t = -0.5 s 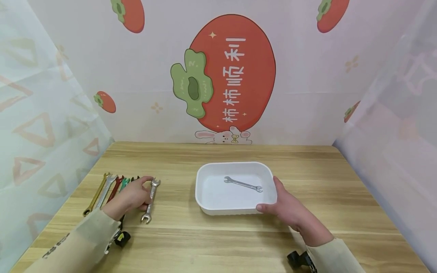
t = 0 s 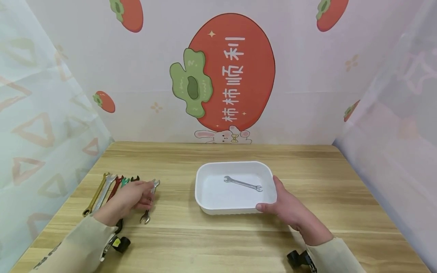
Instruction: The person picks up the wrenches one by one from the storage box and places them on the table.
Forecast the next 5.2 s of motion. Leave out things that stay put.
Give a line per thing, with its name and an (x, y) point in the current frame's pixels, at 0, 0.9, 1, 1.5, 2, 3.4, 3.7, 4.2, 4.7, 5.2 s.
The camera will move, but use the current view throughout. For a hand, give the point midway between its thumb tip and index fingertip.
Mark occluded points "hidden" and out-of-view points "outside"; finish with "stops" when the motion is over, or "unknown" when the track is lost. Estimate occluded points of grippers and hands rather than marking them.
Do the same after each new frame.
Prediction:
silver open-ended wrench: (150, 202) (135, 202) (134, 202) (134, 202) hidden (135, 198) stops
silver open-ended wrench: (243, 184) (243, 184) (243, 184) (243, 184) (243, 184) (234, 192) (234, 192) (234, 193) (232, 187) (223, 176)
left hand: (152, 186) (130, 185) (129, 185) (133, 182) (192, 163) (238, 181) (236, 186) (241, 187) (238, 181) (229, 167)

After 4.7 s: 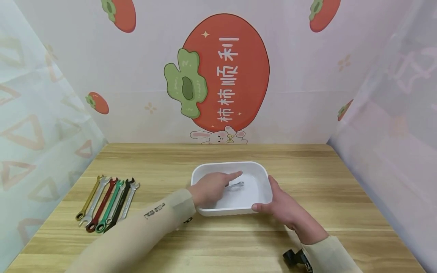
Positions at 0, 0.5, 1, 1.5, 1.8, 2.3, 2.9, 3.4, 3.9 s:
silver open-ended wrench: (227, 187) (218, 176) (206, 177) (180, 185) (164, 195) (156, 207) (153, 207) (140, 207) (136, 205)
left hand: (234, 181) (224, 168) (209, 165) (181, 174) (165, 184) (157, 197) (157, 193) (140, 186) (137, 184)

